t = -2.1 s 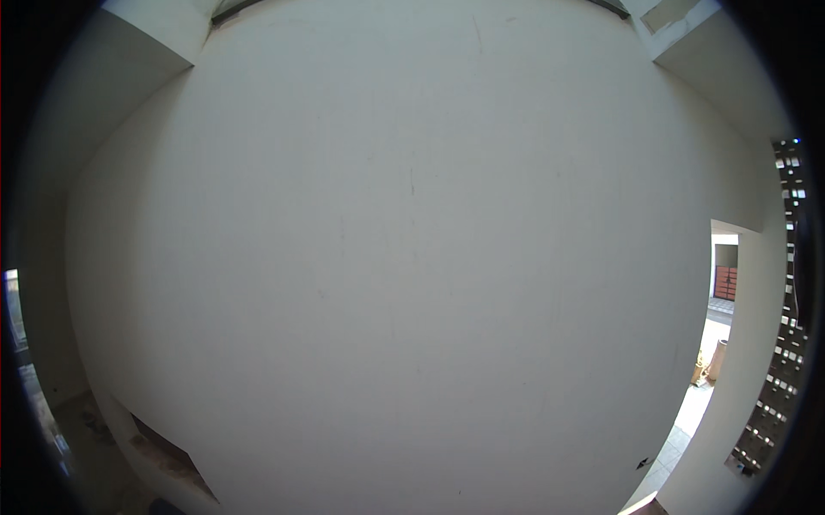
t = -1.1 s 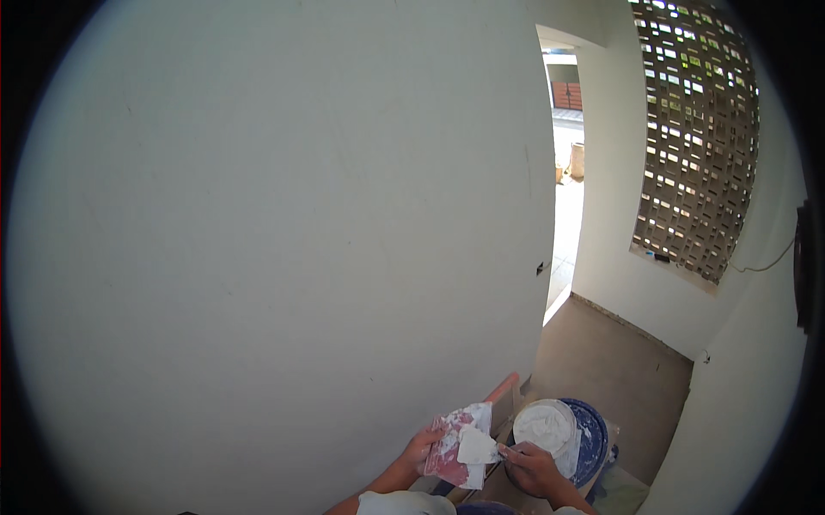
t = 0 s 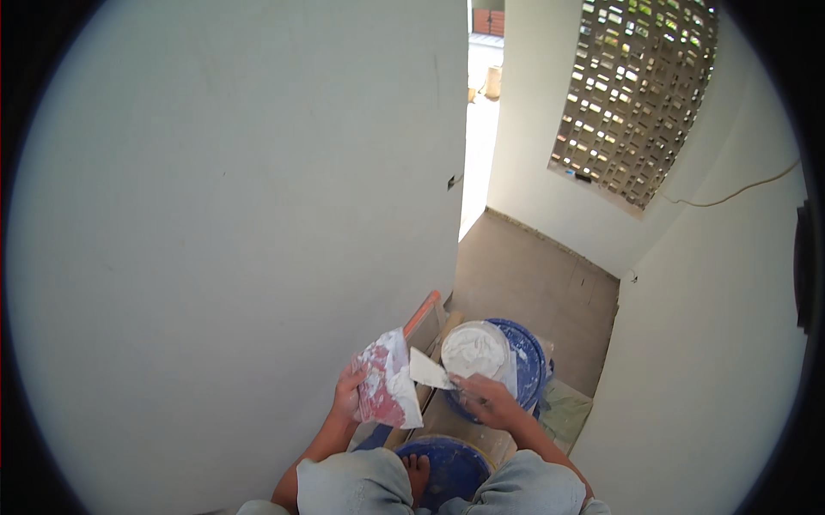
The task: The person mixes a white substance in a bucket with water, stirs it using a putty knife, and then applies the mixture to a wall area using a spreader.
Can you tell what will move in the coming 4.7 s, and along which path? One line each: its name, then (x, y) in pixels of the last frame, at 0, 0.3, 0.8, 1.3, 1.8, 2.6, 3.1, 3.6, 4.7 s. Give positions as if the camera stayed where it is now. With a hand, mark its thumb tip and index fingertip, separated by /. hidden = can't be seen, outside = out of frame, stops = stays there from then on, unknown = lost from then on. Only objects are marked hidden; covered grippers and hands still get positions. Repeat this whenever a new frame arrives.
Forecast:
red plastic spreader: (387, 380) (379, 345) (443, 337) (508, 326) (565, 313) (594, 299) (657, 287) (648, 259) (666, 55)
putty knife: (441, 376) hidden hidden hidden (480, 385) (480, 385) (480, 385) (480, 385) hidden
left hand: (363, 363)/(375, 349) (362, 366)/(375, 362) (399, 354)/(413, 351) (431, 381)/(443, 376) (419, 414)/(418, 405) (297, 449)/(296, 443) outside (220, 458)/(228, 452) unknown
right hand: (472, 397)/(459, 373) (484, 392)/(482, 375) (475, 384)/(481, 355) (492, 349)/(490, 325) (573, 325)/(568, 307) (605, 307)/(601, 294) (683, 287)/(669, 278) (674, 271)/(661, 259) (686, 72)/(670, 57)

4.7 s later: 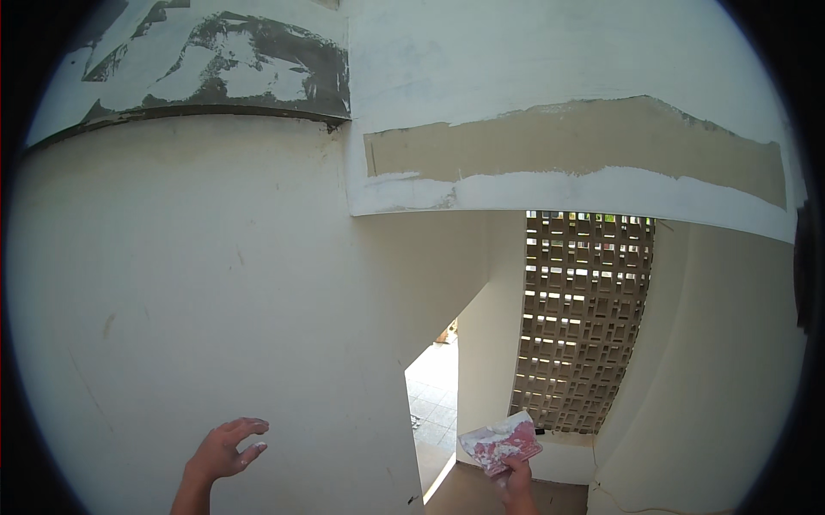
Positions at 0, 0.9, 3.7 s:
red plastic spreader: (500, 443) (588, 119) (542, 52)
left hand: (264, 446)/(264, 430) (180, 320)/(176, 290) (176, 338)/(177, 316)
right hand: (506, 455)/(510, 435) (597, 127)/(596, 105) (545, 57)/(544, 54)

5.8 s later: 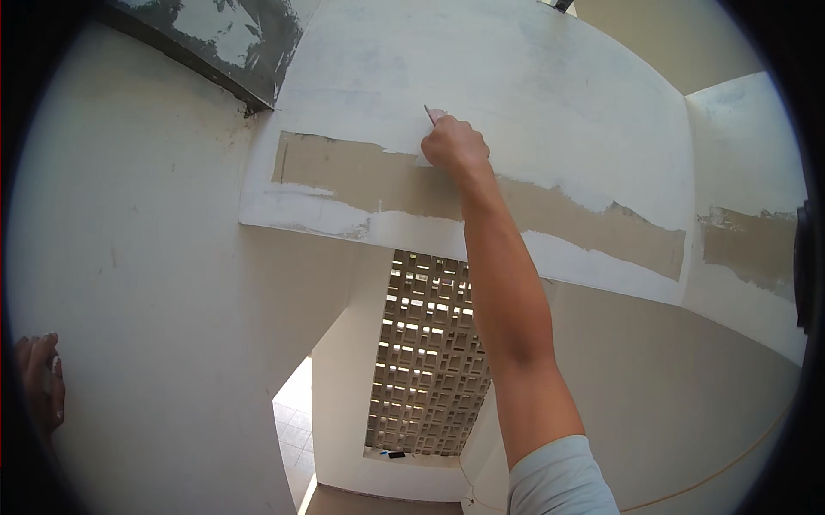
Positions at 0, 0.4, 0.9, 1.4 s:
red plastic spreader: (437, 124) (329, 96) (271, 187) (314, 95)
right hand: (435, 136)/(433, 120) (339, 108)/(334, 94) (263, 180)/(269, 166) (333, 92)/(322, 91)

